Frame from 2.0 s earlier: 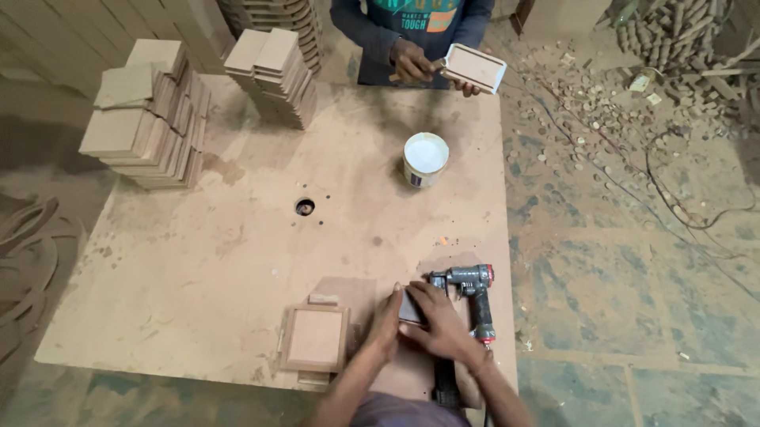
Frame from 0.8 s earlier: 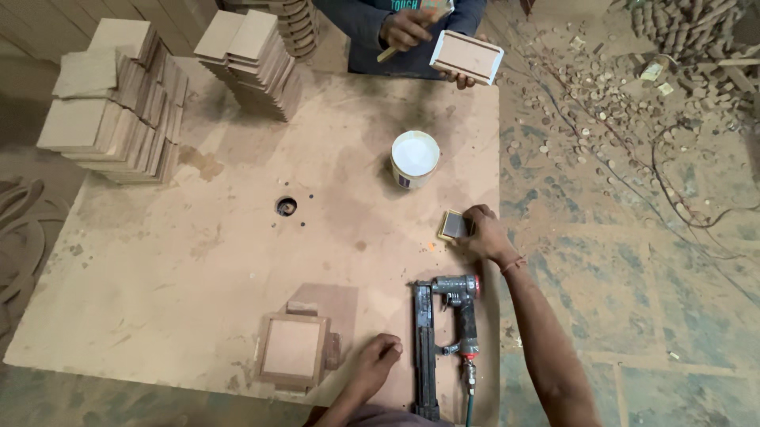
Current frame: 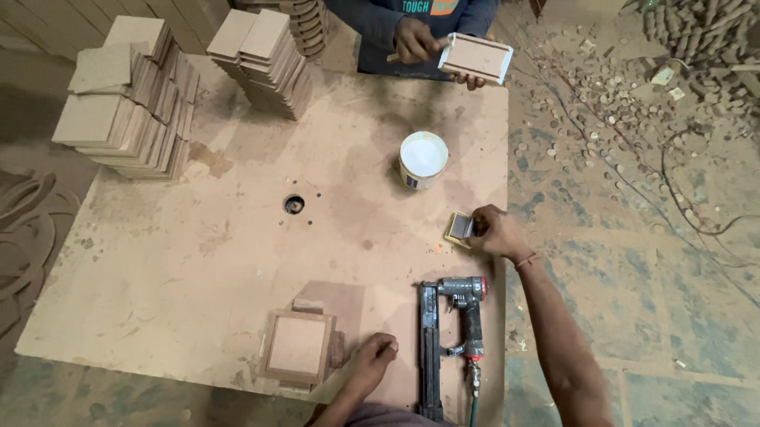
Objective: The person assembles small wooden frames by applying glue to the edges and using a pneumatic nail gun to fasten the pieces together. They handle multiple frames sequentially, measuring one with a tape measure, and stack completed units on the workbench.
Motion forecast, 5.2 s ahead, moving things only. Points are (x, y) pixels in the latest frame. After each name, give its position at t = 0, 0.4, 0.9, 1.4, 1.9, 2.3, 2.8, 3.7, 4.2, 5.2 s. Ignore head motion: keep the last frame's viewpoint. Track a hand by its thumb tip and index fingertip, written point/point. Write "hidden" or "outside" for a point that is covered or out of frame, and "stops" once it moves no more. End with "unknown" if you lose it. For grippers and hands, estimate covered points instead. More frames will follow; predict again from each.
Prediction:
grey pneumatic nail gun: (451, 320) (451, 320) (449, 321) (449, 318) (449, 316) (448, 317) (436, 316) (435, 325) (434, 325) (423, 324)
bundle of copper-coloured nail strips: hidden (476, 225) (472, 258) (470, 258) (465, 262) stops
single copper-coloured nail strip: hidden hidden hidden hidden (471, 262) (483, 282) (449, 339) (421, 289) (418, 293) (411, 288)
left hand: (400, 341)/(399, 337) (402, 346)/(403, 345) (438, 378)/(428, 381) (436, 383)/(426, 381) (436, 383)/(425, 378) (446, 401)/(443, 387) (419, 392)/(416, 385) (422, 400)/(409, 375) (421, 397)/(409, 373) (398, 381)/(390, 365)
right hand: (457, 238)/(468, 210) (464, 235)/(476, 211) (448, 262)/(472, 247) (466, 256)/(482, 241) (466, 246)/(470, 250) (478, 277)/(481, 272) (454, 357)/(454, 350) (428, 305)/(417, 297) (428, 316)/(419, 294) (409, 302)/(410, 291)

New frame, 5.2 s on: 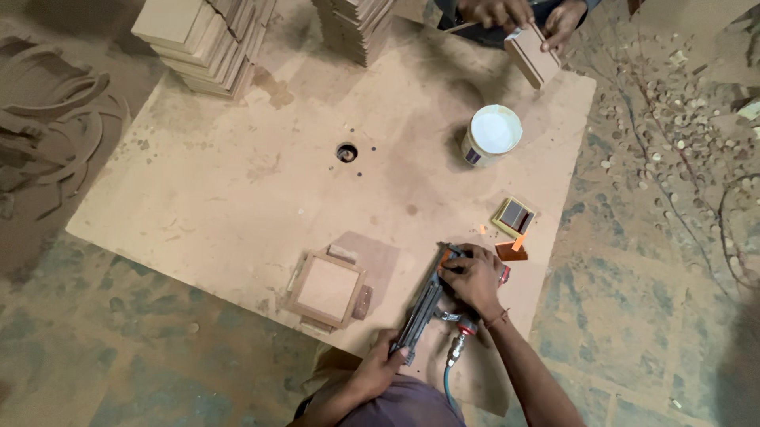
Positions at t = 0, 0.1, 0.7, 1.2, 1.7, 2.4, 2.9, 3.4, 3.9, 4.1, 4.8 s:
grey pneumatic nail gun: (446, 297) (442, 301) (441, 308) (446, 305) (455, 293) (440, 332) (419, 343) (387, 366) (386, 366) (383, 364) (379, 360)
left hand: (411, 344)/(405, 327) (407, 344)/(399, 325) (407, 337)/(395, 316) (417, 315)/(407, 295) (431, 323)/(421, 308) (378, 283)/(373, 277) (362, 292)/(357, 286) (355, 321)/(345, 294) stops
right hand: (439, 272)/(442, 262) (436, 275)/(439, 267) (438, 281)/(436, 272) (444, 299)/(453, 250) (466, 301)/(496, 294) (447, 338)/(443, 330) (426, 352)/(421, 349) (390, 380)/(388, 370) (391, 383)/(386, 371) (387, 381)/(384, 368) (382, 376)/(379, 365)

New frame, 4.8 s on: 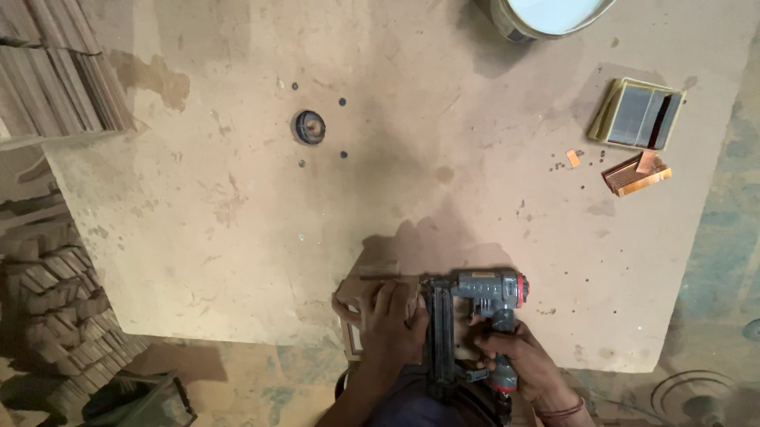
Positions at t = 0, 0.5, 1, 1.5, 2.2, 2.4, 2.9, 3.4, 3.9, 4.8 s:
grey pneumatic nail gun: (471, 320) (474, 330) (471, 327) (473, 330) (472, 330) (488, 324) (490, 236) (478, 228) (478, 228) (486, 234)
left hand: (420, 305)/(406, 287) (421, 315)/(398, 285) (419, 307)/(399, 286) (419, 304)/(398, 282) (420, 301)/(399, 283) (424, 299)/(403, 279) (441, 317)/(415, 281) (449, 319)/(423, 285) stops
right hand: (481, 340)/(474, 325) (487, 354)/(476, 332) (483, 350)/(474, 328) (483, 355)/(474, 331) (479, 354)/(474, 329) (500, 351)/(492, 323) (498, 242)/(483, 212) (497, 229)/(480, 224) (499, 231)/(477, 219) (509, 242)/(493, 234)

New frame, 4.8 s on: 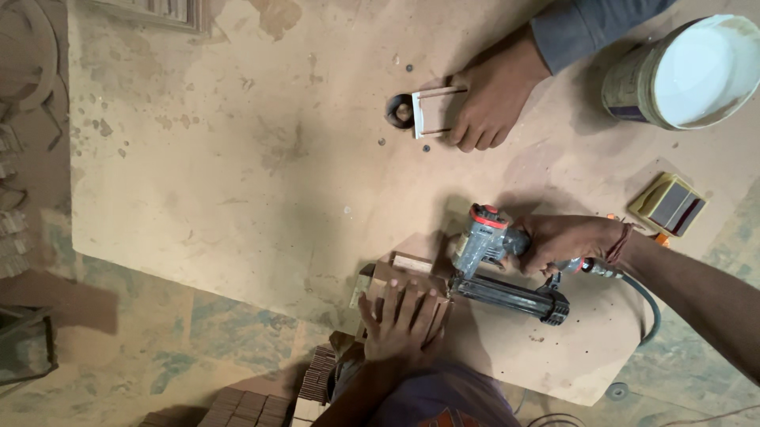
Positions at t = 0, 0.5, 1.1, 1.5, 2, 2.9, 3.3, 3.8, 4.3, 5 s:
grey pneumatic nail gun: (507, 266) (513, 261) (480, 242) (454, 243) (447, 241) (461, 251) (461, 248) (463, 251) (443, 250) (338, 276)
left hand: (442, 330)/(431, 291) (442, 327)/(430, 288) (393, 291)/(380, 264) (393, 310)/(395, 277) (402, 314)/(401, 281) (401, 297)/(376, 278) (402, 295)/(377, 272) (401, 293)/(378, 269) (396, 289)/(367, 253) (303, 243)/(324, 234)
right hand: (528, 278)/(511, 267) (530, 273)/(524, 265) (499, 247)/(478, 227) (463, 244)/(455, 234) (457, 245)/(452, 237) (474, 257)/(470, 238) (471, 255)/(475, 239) (476, 258)/(473, 242) (464, 266)/(443, 233) (291, 288)/(352, 268)

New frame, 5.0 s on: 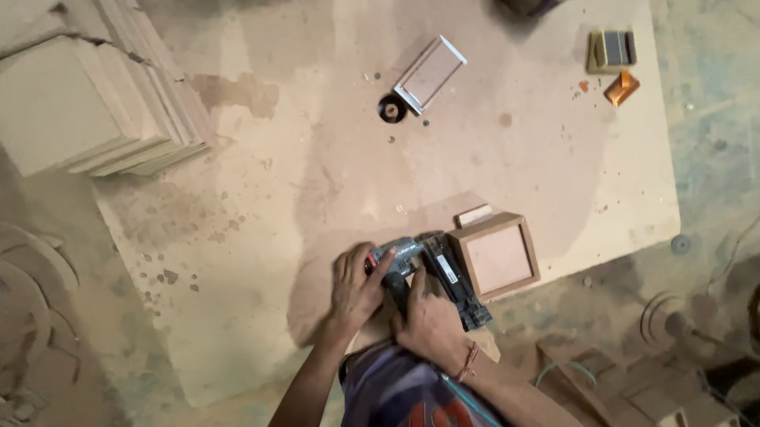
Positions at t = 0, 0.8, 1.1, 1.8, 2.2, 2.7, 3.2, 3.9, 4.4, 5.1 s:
grey pneumatic nail gun: (423, 279) (423, 283) (425, 285) (427, 289) (438, 306) (570, 347) (539, 309) (541, 285) (535, 285) (532, 281)
left hand: (374, 278)/(389, 253) (376, 274)/(397, 252) (378, 275)/(397, 256) (382, 277)/(400, 261) (399, 289)/(380, 261) (506, 287)/(522, 252) (482, 282)/(499, 252) (476, 290)/(494, 255) (471, 286)/(485, 263) (472, 287)/(489, 262)
right hand: (395, 314)/(429, 265) (399, 318)/(430, 265) (399, 316)/(433, 270) (401, 323)/(437, 271) (414, 350)/(451, 287) (554, 363)/(594, 347) (546, 322)/(533, 311) (549, 294)/(538, 285) (544, 295)/(532, 286) (548, 295)/(532, 283)

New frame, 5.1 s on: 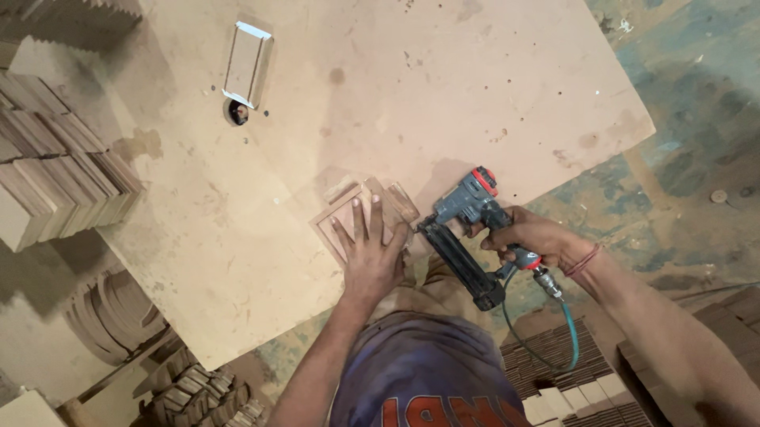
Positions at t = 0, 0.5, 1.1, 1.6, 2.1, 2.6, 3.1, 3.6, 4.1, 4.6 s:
grey pneumatic nail gun: (474, 234) (475, 239) (477, 243) (491, 237) (418, 281) (415, 273) (414, 270) (409, 277) (409, 277) (408, 284)
left hand: (399, 253)/(405, 224) (398, 253)/(406, 224) (398, 254)/(408, 218) (402, 255)/(409, 211) (395, 245)/(402, 208) stops
right hand: (494, 246)/(475, 235) (489, 255)/(477, 244) (492, 262)/(479, 250) (500, 257)/(487, 235) (414, 302)/(416, 285) (411, 292)/(416, 274) (414, 288)/(416, 273) (405, 297)/(410, 279) (404, 297)/(408, 279) (398, 303)/(407, 283)

